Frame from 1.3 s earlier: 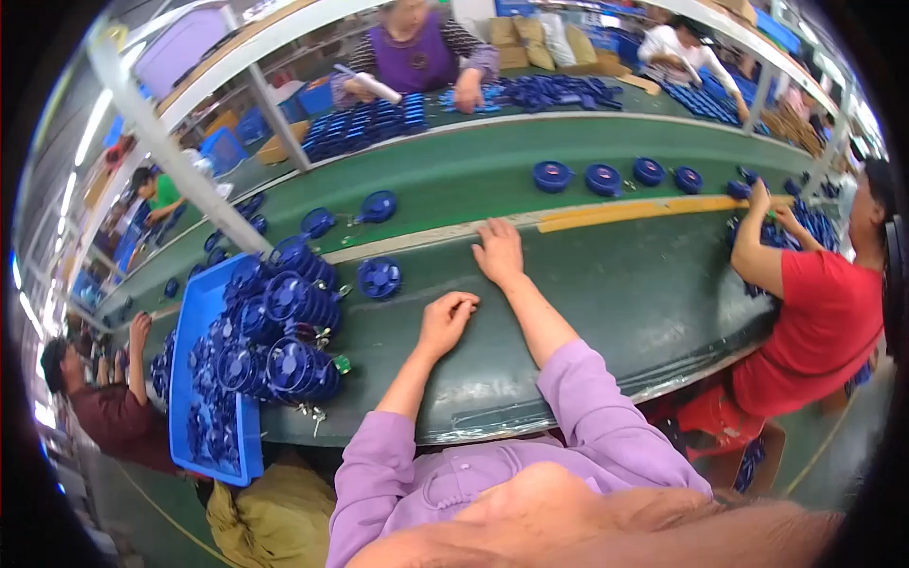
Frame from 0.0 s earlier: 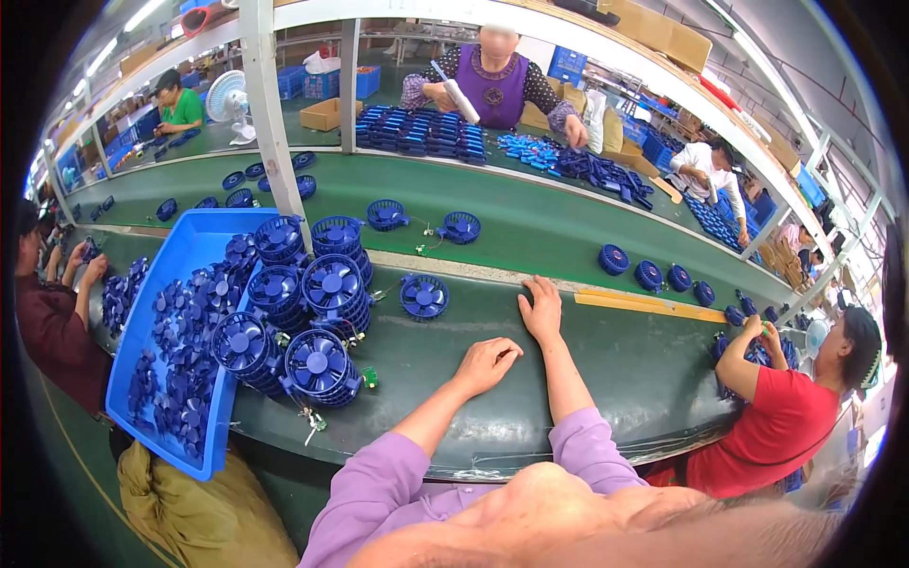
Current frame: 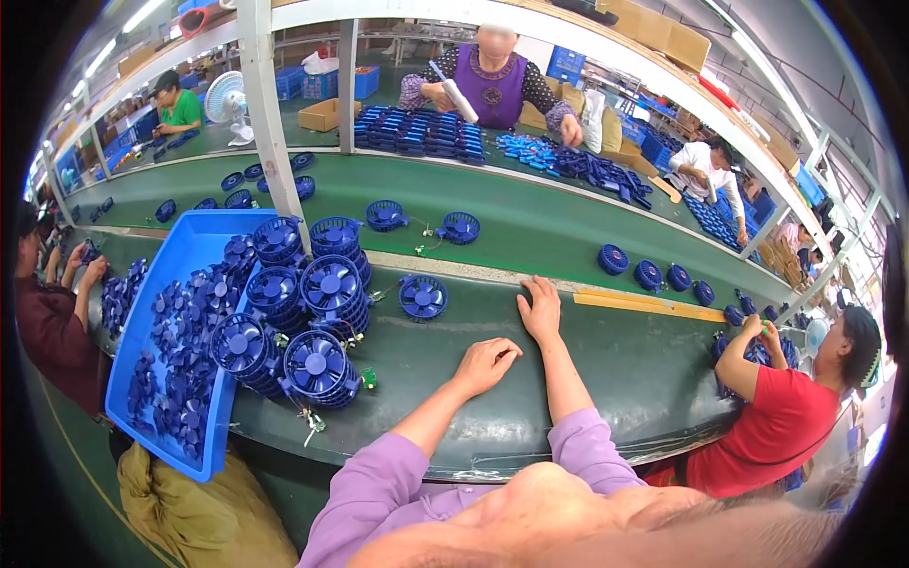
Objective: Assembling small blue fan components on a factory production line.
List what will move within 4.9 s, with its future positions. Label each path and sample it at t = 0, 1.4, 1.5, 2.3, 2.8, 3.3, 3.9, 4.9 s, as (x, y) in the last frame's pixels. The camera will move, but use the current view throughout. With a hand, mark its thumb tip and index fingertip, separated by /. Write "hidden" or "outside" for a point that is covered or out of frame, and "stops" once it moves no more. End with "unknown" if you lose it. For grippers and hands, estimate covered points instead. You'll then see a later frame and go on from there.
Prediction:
blue fan housing with blades: (460, 227) (460, 227) (479, 225) (428, 209) (433, 200) (432, 215) (410, 280) (393, 278)
blue fan housing with blades: (385, 214) (385, 214) (385, 214) (385, 214) (434, 222) (429, 228) (411, 298) (393, 295)
right hand: (520, 298)/(526, 282) (488, 248)/(509, 224) (484, 244)/(505, 222) (446, 225)/(458, 208) (437, 217)/(448, 195) (439, 244)/(451, 213) (430, 321)/(416, 267) (462, 279)/(460, 273)

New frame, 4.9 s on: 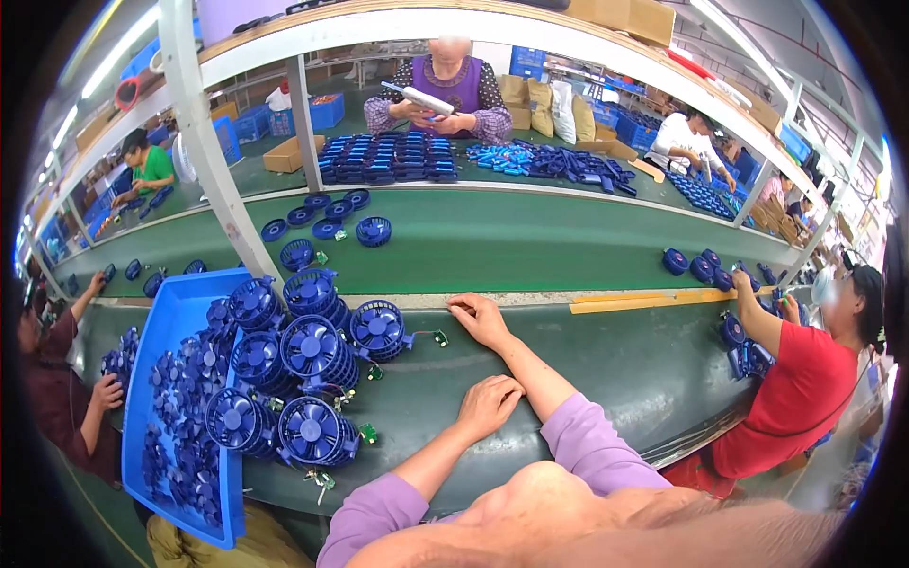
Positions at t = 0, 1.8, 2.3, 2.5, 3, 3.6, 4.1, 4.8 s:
blue fan housing with blades: (374, 231) (406, 236) (371, 316) stops
round blue fan grille: (300, 216) (300, 216) (300, 216) (300, 216) (300, 216) (300, 216) (381, 205) (454, 250)
round blue fan grille: (317, 202) (317, 202) (317, 202) (317, 202) (317, 202) (317, 202) (317, 202) (448, 215)
round blue fan grille: (327, 229) (327, 229) (327, 229) (327, 229) (327, 229) (429, 293) (478, 298) (478, 298)
round blue fan grille: (338, 209) (338, 209) (338, 209) (338, 209) (392, 200) (422, 261) (431, 338) (431, 338)
round blue fan grille: (355, 199) (355, 199) (355, 199) (355, 199) (409, 191) (421, 244) (477, 340) (477, 340)
left hand: (519, 393)/(517, 392) (527, 400)/(527, 393) (530, 395)/(531, 394) (528, 400)/(525, 398) (518, 423)/(520, 416) (522, 404)/(526, 397) unknown
right hand: (452, 308)/(450, 301) (419, 248)/(422, 243) (398, 296)/(399, 300) (385, 247)/(382, 240) (385, 225)/(396, 195) (436, 281)/(417, 267) (366, 218)/(372, 197) (451, 252)/(447, 252)

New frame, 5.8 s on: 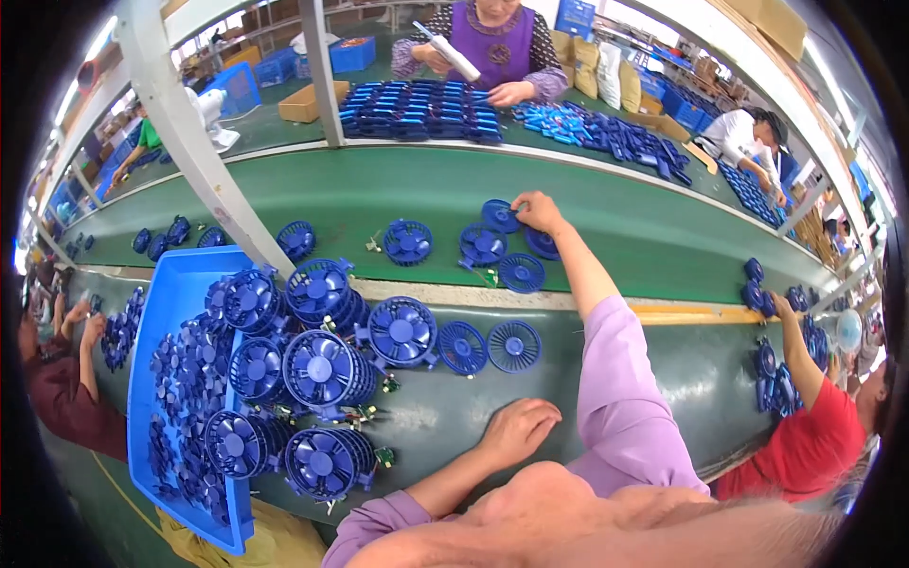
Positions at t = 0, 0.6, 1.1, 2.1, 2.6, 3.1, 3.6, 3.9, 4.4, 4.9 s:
blue fan housing with blades: (483, 243) (483, 243) (494, 253) (536, 295) (528, 348) (543, 344) (595, 323) (787, 319) stops
blue fan housing with blades: (408, 241) (408, 241) (408, 241) (408, 241) (408, 241) (408, 241) (408, 241) (506, 242) (512, 251) (482, 264)
round blue fan grille: (500, 216) (548, 306) (530, 383) (530, 383) (530, 383) (530, 383) (530, 383) (530, 383) (514, 378) (583, 312)
round blue fan grille: (520, 270) (520, 270) (545, 279) (553, 291) (534, 345) (548, 339) (598, 321) (789, 317) stops
round blue fan grille: (544, 241) (586, 300) (591, 326) (602, 394) stops
left hand: (553, 419)/(555, 418) (553, 393)/(559, 385) (517, 243)/(535, 236) (509, 288)/(527, 282) (502, 283)/(532, 285) (524, 310)/(525, 291) (534, 295)/(521, 276) (532, 257)/(510, 234) (510, 247)/(503, 241) (488, 262)/(491, 255)
right hand: (520, 217)/(514, 208) (534, 259)/(531, 249) (570, 263)/(569, 251) (549, 301)/(559, 286) (513, 355)/(521, 310) (538, 329)/(537, 287) (561, 286)/(568, 253) (593, 281)/(619, 256) (505, 405)/(490, 361) (586, 293)/(559, 280)

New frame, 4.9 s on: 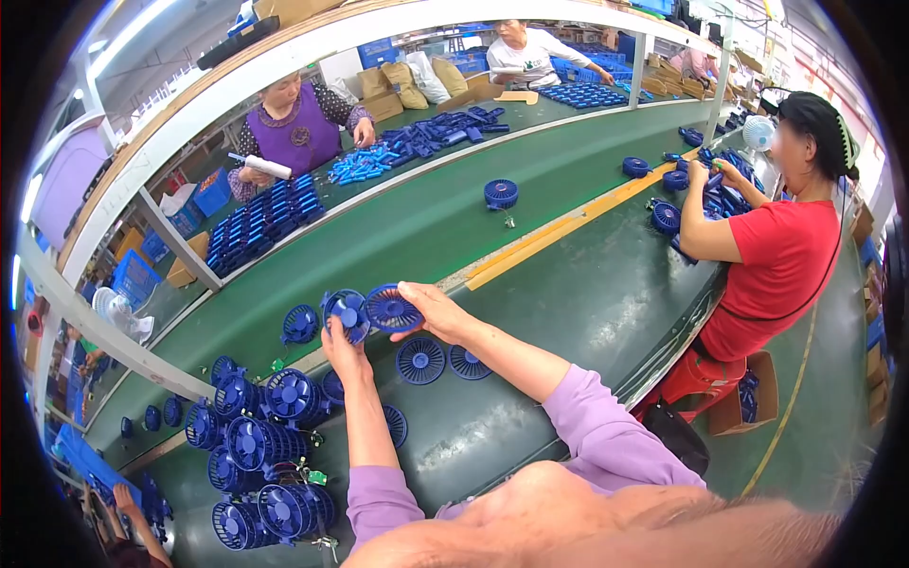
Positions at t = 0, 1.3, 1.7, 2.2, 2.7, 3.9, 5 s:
blue fan housing with blades: (345, 315) (367, 310) (492, 220) stops
blue fan housing with blades: (300, 324) (300, 324) (336, 299) (356, 294) (361, 297) (347, 328) (441, 230)
round blue fan grille: (393, 308) (372, 306) (492, 218) stops
round blue fan grille: (472, 358) (472, 358) (472, 358) (461, 337) (426, 296) (354, 326) (441, 228)
round blue fan grille: (420, 359) (420, 359) (420, 359) (420, 359) (420, 359) (420, 359) (378, 325)
left hand: (334, 313)/(337, 306) (382, 313)/(357, 298) (350, 301)/(325, 288) (344, 306)/(332, 293) (335, 299)/(339, 295) (346, 335)/(333, 320) (374, 325)/(362, 311)
right hand: (399, 291)/(380, 294) (383, 297)/(374, 289) (446, 308)/(442, 275) (465, 362)/(444, 319) (411, 295)/(397, 278) (358, 326)/(342, 310) (394, 325)/(391, 312)

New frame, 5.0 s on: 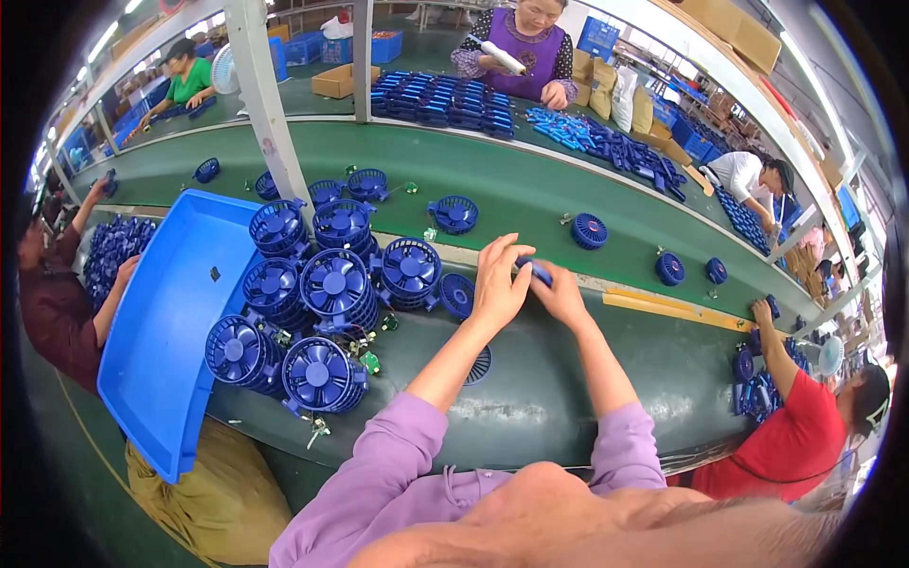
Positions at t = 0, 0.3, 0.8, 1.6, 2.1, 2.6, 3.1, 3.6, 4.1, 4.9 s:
blue fan housing with blades: (454, 214) (454, 214) (469, 212) (508, 234) (523, 221) (563, 255) (529, 238) (699, 277) stops
blue fan housing with blades: (368, 185) (368, 185) (368, 185) (368, 185) (368, 185) (368, 185) (368, 185) (368, 185) (368, 185) (487, 202)
round blue fan grille: (535, 271) (488, 204) (478, 211) (513, 231) (523, 222) (547, 252) (528, 238) (701, 275) stops
round blue fan grille: (457, 295) (457, 295) (457, 295) (457, 295) (457, 295) (457, 295) (457, 295) (457, 295) (480, 214) (490, 201)
left hand: (526, 267)/(526, 248) (515, 248)/(518, 239) (507, 245)/(510, 237) (534, 267)/(530, 245) (511, 254)/(497, 236) (483, 233)/(490, 213) (526, 255)/(504, 237) (573, 285)/(578, 270) (550, 277)/(559, 266) (552, 272)/(560, 263)
right hand: (528, 278)/(530, 265) (482, 205)/(490, 187) (464, 233)/(472, 196) (502, 245)/(519, 220) (507, 235)/(521, 212) (501, 260)/(510, 218) (527, 241)/(517, 229) (475, 312)/(477, 266) (472, 210)/(481, 192) (482, 197)/(491, 180)

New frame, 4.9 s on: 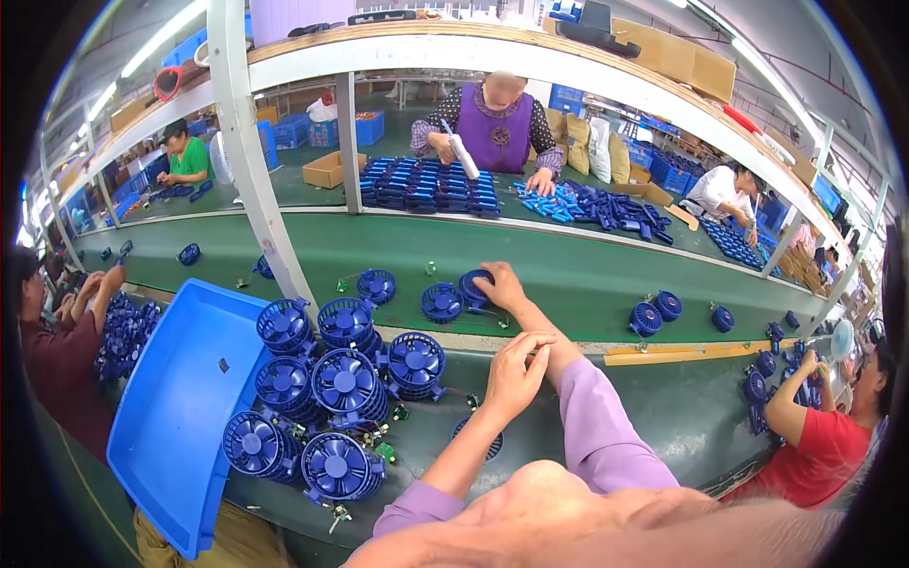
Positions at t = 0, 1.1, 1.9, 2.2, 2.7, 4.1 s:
blue fan housing with blades: (477, 288) (503, 317) (494, 332) (487, 337) (656, 328) (656, 328)
blue fan housing with blades: (442, 301) (442, 301) (442, 301) (442, 301) (442, 301) (547, 312)
round blue fan grille: (480, 284) (509, 314) (500, 330) (491, 335) (658, 325) (658, 325)
round blue fan grille: (479, 437) (479, 437) (479, 437) (479, 437) (479, 437) (543, 309)
left hand: (546, 348)/(553, 339) (476, 317)/(475, 302) (509, 337)/(503, 315) (521, 345)/(503, 319) (495, 326)/(486, 304) (490, 325)/(494, 311)
right hand: (472, 281)/(479, 264) (508, 334)/(512, 287) (532, 351)/(514, 309) (525, 333)/(504, 313) (552, 331)/(563, 310) (526, 322)/(546, 294)

